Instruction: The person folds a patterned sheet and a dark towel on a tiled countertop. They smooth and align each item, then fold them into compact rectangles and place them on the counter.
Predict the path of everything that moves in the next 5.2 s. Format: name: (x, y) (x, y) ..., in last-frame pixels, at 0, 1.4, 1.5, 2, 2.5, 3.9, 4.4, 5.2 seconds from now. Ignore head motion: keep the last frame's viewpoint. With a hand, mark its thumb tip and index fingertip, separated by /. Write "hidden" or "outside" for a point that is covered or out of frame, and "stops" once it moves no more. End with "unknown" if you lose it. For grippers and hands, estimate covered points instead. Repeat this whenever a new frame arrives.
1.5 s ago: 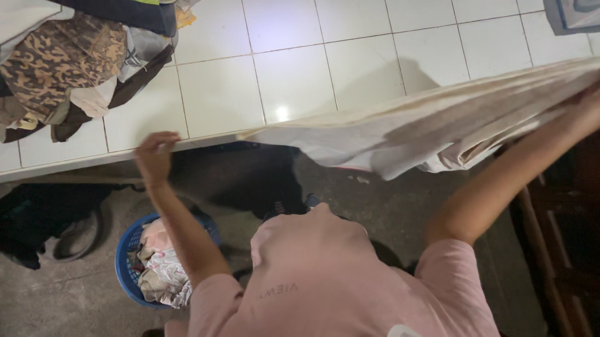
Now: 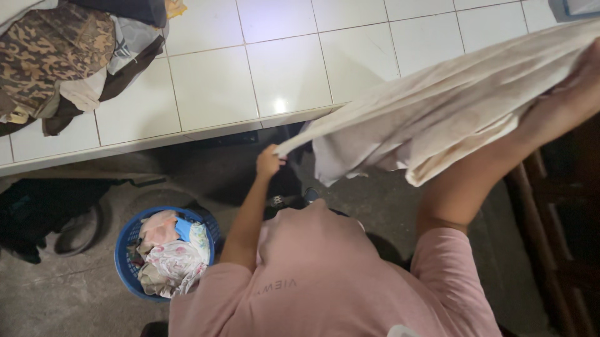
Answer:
cream patterned sheet with red trim: (445, 110) (337, 143) (337, 146) (328, 137) (277, 117) (306, 107) (320, 115) (413, 127)
left hand: (280, 152)/(283, 143) (339, 89)/(334, 79) (342, 95)/(337, 74) (307, 70)/(305, 61) (197, 56)/(189, 39) (150, 72)/(134, 63) (333, 71)/(320, 58) (291, 127)/(290, 120)
right hand: (589, 50)/(574, 48) (344, 103)/(342, 91) (344, 108)/(340, 95) (352, 87)/(369, 67) (346, 166)/(346, 145) (483, 82)/(486, 77) (335, 103)/(343, 44) (559, 48)/(583, 27)

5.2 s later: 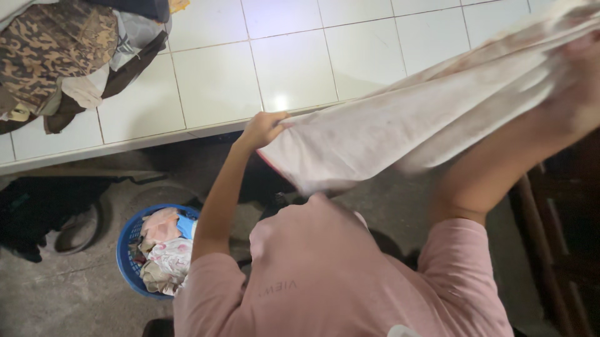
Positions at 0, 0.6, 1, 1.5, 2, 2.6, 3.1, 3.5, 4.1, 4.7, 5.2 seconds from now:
cream patterned sheet with red trim: (412, 122) (431, 141) (446, 138) (443, 133) (457, 121) (377, 100) (311, 87) outside (330, 62) (318, 68) (325, 62)
left hand: (289, 126)/(288, 118) (345, 163)/(359, 144) (325, 157)/(330, 143) (320, 172)/(329, 148) (303, 145)/(304, 134) (198, 93)/(207, 73) (176, 69)/(182, 59) outside (257, 143)/(250, 141) (188, 97)/(174, 98) (183, 56)/(179, 55)
right hand: (560, 37)/(584, 15) (520, 100)/(518, 95) (568, 88)/(569, 77) outside/(586, 106) outside outside (535, 17)/(537, 14) outside (490, 110)/(498, 111) (332, 101)/(337, 74) (277, 135)/(275, 102)

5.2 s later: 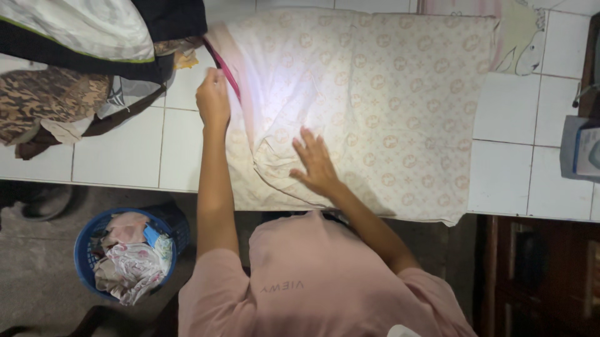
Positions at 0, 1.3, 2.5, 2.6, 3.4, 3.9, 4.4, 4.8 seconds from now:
cream patterned sheet with red trim: (352, 114) (336, 109) (341, 116) (341, 116) (326, 103) (335, 97) (317, 109) (318, 105)
left hand: (221, 75)/(217, 73) (240, 117)/(234, 107) (316, 122)/(303, 106) (348, 113)/(341, 97) (410, 52)/(409, 43) (379, 90)/(392, 68) (280, 138)/(277, 116) (212, 162)/(182, 152)
right hand: (291, 169)/(297, 138) (300, 175)/(305, 146) (465, 171)/(474, 173) (469, 147)/(473, 148) (476, 53)/(474, 53) (435, 93)/(455, 70) (422, 153)/(440, 146) (434, 182)/(438, 182)

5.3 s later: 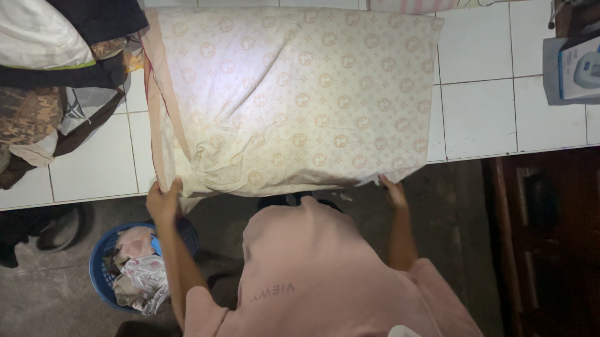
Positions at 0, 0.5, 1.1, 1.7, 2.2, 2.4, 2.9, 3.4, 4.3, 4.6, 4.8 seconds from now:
cream patterned sheet with red trim: (291, 103) (301, 125) (306, 76) (296, 107) (300, 107) (301, 113) (299, 109) (305, 108) stops
left hand: (178, 179)/(167, 180) (135, 181)/(127, 164) (175, 87)/(138, 66) (166, 139)/(160, 139) (150, 98)/(138, 95) (171, 98)/(160, 96) (171, 86)/(161, 82) (178, 85)/(169, 92) (222, 82)/(200, 61) (193, 78)/(164, 62) (191, 60)/(171, 38)
right hand: (381, 170)/(382, 162) (472, 182)/(464, 164) (457, 61)/(453, 59) (435, 131)/(438, 132) (457, 115)/(470, 104) (430, 126)/(448, 117) (438, 93)/(452, 84) (446, 92)/(456, 79) (381, 73)/(394, 53) (363, 73)/(365, 61) (329, 71)/(329, 60)

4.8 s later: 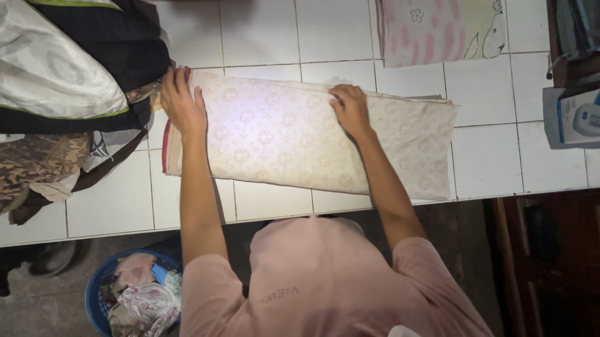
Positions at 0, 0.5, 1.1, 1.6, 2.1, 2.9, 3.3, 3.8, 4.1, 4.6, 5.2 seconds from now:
cream patterned sheet with red trim: (309, 136) (308, 145) (307, 142) (308, 137) (308, 140) (324, 117) (329, 128) (327, 129) (315, 134) (312, 135) (304, 145)
left hand: (198, 89)/(181, 69) (157, 57)/(166, 57) (174, 106)/(150, 101) (175, 129)/(160, 138) (178, 140)/(182, 134) (355, 156)/(357, 132) (292, 186)/(307, 148) (275, 185)/(293, 157) (308, 228)/(313, 201) (267, 152)/(250, 143) (255, 172)/(252, 171)
right hand: (332, 102)/(331, 92) (328, 104)/(329, 102) (337, 99)/(338, 100) (329, 100)/(334, 93) (298, 154)/(307, 126) (380, 122)/(371, 101) (376, 135)/(381, 124) (370, 136)/(380, 121) (351, 106)/(352, 89) (361, 105)/(379, 93) (352, 90)/(355, 85)

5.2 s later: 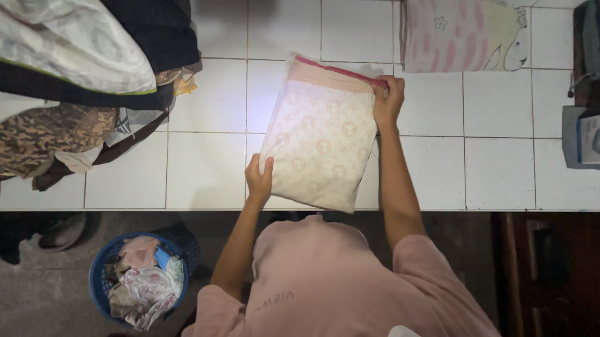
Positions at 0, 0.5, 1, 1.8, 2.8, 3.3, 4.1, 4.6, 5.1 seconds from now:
cream patterned sheet with red trim: (321, 136) (316, 130) (321, 129) (327, 123) (327, 146) (337, 139) (336, 140) (330, 146) (333, 156)
left hand: (270, 157)/(268, 157) (267, 138)/(258, 137) (284, 112)/(290, 96) (264, 145)/(291, 133) (272, 173)/(289, 162) (294, 132)/(294, 127) (304, 134)/(290, 109) (321, 143)/(302, 114) (296, 145)/(295, 144)
right hand: (374, 84)/(378, 79) (380, 85)/(395, 78) (363, 105)/(371, 90) (370, 165)/(368, 138) (377, 188)/(365, 175) (381, 140)/(383, 136) (382, 131)/(395, 106) (359, 133)/(380, 115) (382, 169)/(381, 174)

